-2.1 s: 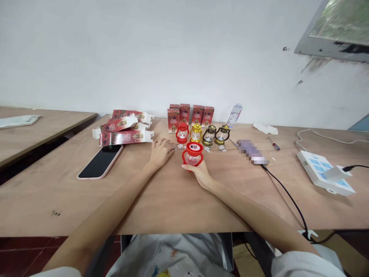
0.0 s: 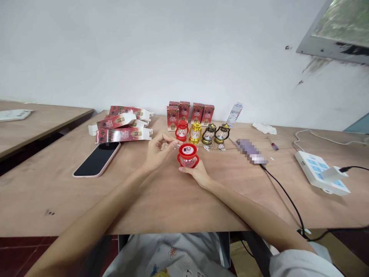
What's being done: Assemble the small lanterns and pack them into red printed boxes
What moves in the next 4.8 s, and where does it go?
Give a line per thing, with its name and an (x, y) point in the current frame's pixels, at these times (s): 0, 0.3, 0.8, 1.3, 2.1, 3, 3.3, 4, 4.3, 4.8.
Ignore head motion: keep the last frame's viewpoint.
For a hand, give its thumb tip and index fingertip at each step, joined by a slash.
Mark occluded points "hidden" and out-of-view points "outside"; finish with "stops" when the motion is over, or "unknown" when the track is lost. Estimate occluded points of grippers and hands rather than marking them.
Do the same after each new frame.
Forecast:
left hand: (178, 143)/(172, 145) (179, 145)/(173, 147) (181, 145)/(180, 145) (183, 150)/(186, 149) (187, 155)/(188, 154) (177, 144)/(176, 145) (168, 148)/(168, 146) (168, 149)/(169, 146) (167, 148)/(167, 148) (168, 147)/(165, 149)
right hand: (178, 169)/(182, 158) (178, 170)/(181, 158) (177, 170)/(181, 158) (177, 170)/(180, 157) (180, 167)/(184, 153) (180, 165)/(185, 153) stops

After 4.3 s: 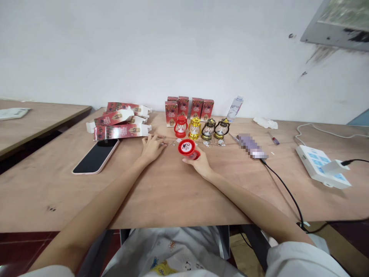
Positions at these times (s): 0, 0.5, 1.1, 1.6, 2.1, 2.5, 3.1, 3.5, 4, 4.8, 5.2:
left hand: (166, 144)/(166, 145) (167, 143)/(164, 145) (184, 147)/(184, 148) (183, 147)/(184, 147) (183, 148)/(184, 148) (175, 143)/(178, 138) (172, 145)/(174, 141) (172, 144)/(174, 144) (168, 144)/(171, 142) (175, 146)/(175, 145) (173, 145)/(172, 145)

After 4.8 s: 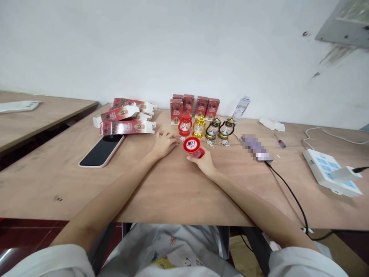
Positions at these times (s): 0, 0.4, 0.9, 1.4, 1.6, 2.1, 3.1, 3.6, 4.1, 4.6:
left hand: (178, 144)/(179, 143) (176, 143)/(176, 143) (181, 134)/(183, 134) (188, 140)/(190, 141) (189, 142)/(190, 143) (190, 148)/(194, 144) (191, 152)/(195, 143) (191, 153)/(196, 142) (166, 138)/(164, 133) (163, 141)/(162, 140)

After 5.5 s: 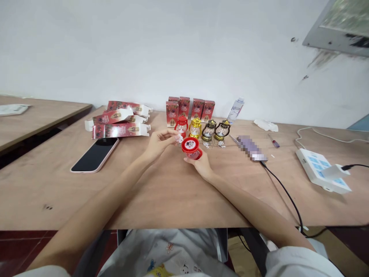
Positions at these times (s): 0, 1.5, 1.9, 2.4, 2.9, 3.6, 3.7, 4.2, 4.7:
white battery cover: (179, 139) (189, 146) (189, 145) (190, 145) (190, 145) (191, 146) (191, 147) (189, 151) (191, 147)
left hand: (181, 138)/(180, 136) (187, 148)/(188, 148) (187, 149)/(188, 149) (188, 149)/(188, 149) (185, 147)/(186, 148) (187, 149)/(187, 149) (189, 149)/(187, 145) (192, 155)/(189, 148) (190, 150)/(187, 147)

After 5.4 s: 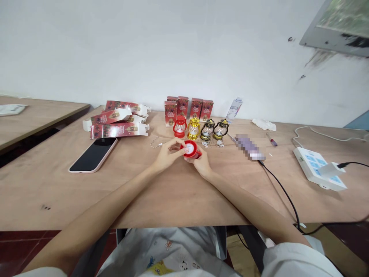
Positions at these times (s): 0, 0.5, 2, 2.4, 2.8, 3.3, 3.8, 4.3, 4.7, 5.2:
white battery cover: (190, 148) (189, 148) (183, 146) stops
left hand: (190, 150)/(186, 148) (188, 150)/(185, 148) (158, 143)/(162, 144) (157, 145)/(161, 145) (158, 144)/(161, 145) (159, 146)/(160, 146) (177, 138)/(174, 138) (184, 144)/(180, 145) stops

